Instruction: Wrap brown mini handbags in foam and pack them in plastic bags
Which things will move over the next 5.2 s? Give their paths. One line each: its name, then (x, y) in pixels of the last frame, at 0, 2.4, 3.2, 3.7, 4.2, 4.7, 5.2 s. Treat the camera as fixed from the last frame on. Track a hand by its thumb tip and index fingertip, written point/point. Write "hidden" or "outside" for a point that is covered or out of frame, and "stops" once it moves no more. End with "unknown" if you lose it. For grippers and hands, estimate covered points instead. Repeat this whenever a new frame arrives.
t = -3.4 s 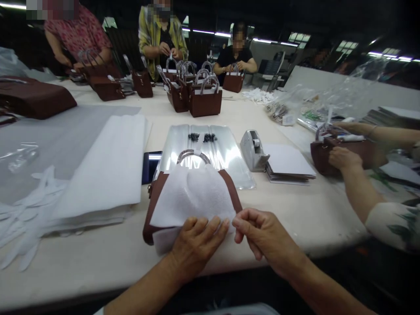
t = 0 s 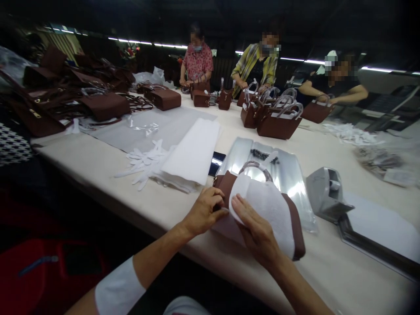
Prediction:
brown mini handbag wrapped in white foam: (261, 213) (248, 208) (250, 206) (251, 208) (257, 211) (256, 211) (256, 216)
left hand: (229, 211)/(225, 211) (217, 216)/(226, 207) (219, 222)/(228, 211) (219, 223)/(229, 217) (220, 223)/(231, 219) (222, 223)/(230, 220) unknown
right hand: (241, 221)/(233, 203) (341, 205)/(338, 208) (226, 221)/(223, 226) (224, 232)/(231, 241) (226, 232)/(229, 242) (234, 255)/(228, 260) unknown

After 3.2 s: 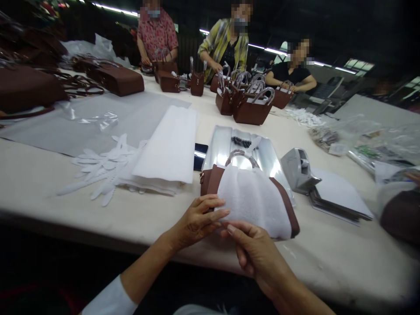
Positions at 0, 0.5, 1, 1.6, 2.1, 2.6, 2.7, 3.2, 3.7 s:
brown mini handbag wrapped in white foam: (249, 201) (250, 202) (255, 204) (253, 203) (255, 209) (256, 215) (257, 217) (329, 266) (299, 259)
left hand: (218, 225)/(228, 212) (218, 225)/(229, 217) (219, 225)/(231, 219) (222, 225)/(230, 220) unknown
right hand: (229, 225)/(223, 228) (227, 237)/(234, 242) (227, 234)/(231, 243) (244, 261)/(238, 268) unknown

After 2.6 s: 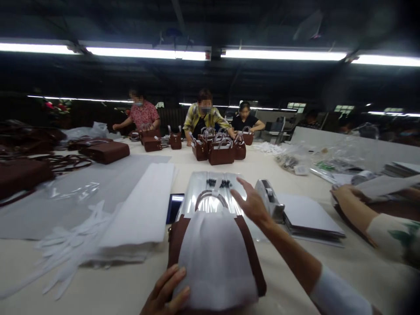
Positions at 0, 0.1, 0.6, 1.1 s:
brown mini handbag wrapped in white foam: (215, 268) (215, 271) (227, 306) (226, 310)
right hand: (230, 196)/(231, 186) (219, 190)/(221, 190) (265, 305)/(256, 297) outside/(241, 294)

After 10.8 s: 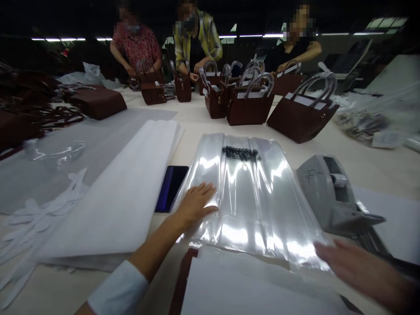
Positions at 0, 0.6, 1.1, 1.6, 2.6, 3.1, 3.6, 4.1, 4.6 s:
clear plastic bag with black print: (243, 194) (241, 190) (243, 192) (245, 196) (273, 183) (243, 193) (234, 166) (237, 175) (241, 193)
left hand: (216, 208)/(217, 191) (212, 194)/(202, 190) (204, 199)/(204, 201) (208, 206)/(204, 209) (226, 177)/(236, 172) (236, 227)/(250, 225) (224, 168)/(216, 143) (219, 154)/(181, 132) (220, 194)/(213, 170)
right hand: (323, 277)/(305, 249) (271, 210)/(261, 203) (285, 209)/(282, 210) (281, 206)/(290, 210) unknown

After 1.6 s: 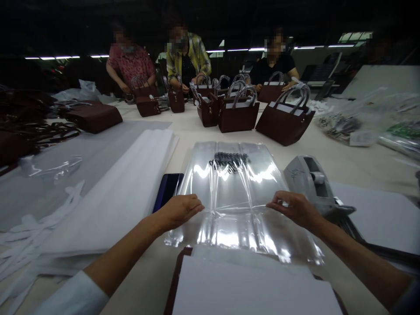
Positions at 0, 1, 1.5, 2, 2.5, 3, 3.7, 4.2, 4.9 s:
brown mini handbag wrapped in white foam: (248, 261) (248, 261) (248, 261) (248, 261) (248, 261) (248, 261) (248, 261) (254, 301) (260, 286)
white cardboard sheet: (253, 289) (253, 289) (253, 289) (253, 289) (253, 289) (253, 289) (253, 289) outside outside
clear plastic bag with black print: (235, 197) (248, 182) (233, 194) (224, 170) (226, 178) (231, 195) (234, 201) (239, 201) (237, 202)
left hand: (202, 209)/(198, 212) (213, 180)/(220, 175) (225, 224)/(237, 221) (216, 173)/(207, 150) (207, 160)/(174, 144) (213, 197)/(205, 175) (168, 217)/(195, 212) outside (167, 227)/(192, 238)

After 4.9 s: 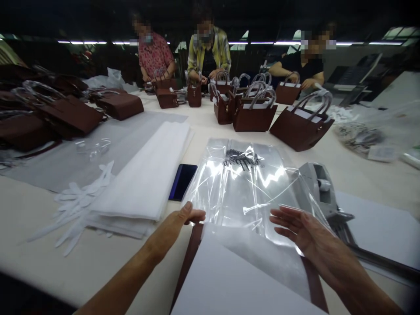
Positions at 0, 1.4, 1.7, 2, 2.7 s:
brown mini handbag wrapped in white foam: (256, 258) (246, 269) (247, 262) stops
clear plastic bag with black print: (246, 192) (250, 165) (247, 181) (251, 169) (251, 173)
left hand: (190, 202)/(206, 215) (169, 250)/(180, 236) (164, 228)/(175, 212) (183, 189)/(197, 178) (184, 186)/(190, 174)
right hand: (302, 213)/(281, 211) outside/(349, 298) (345, 276)/(331, 270) (337, 226)/(340, 233) (326, 231)/(318, 224)

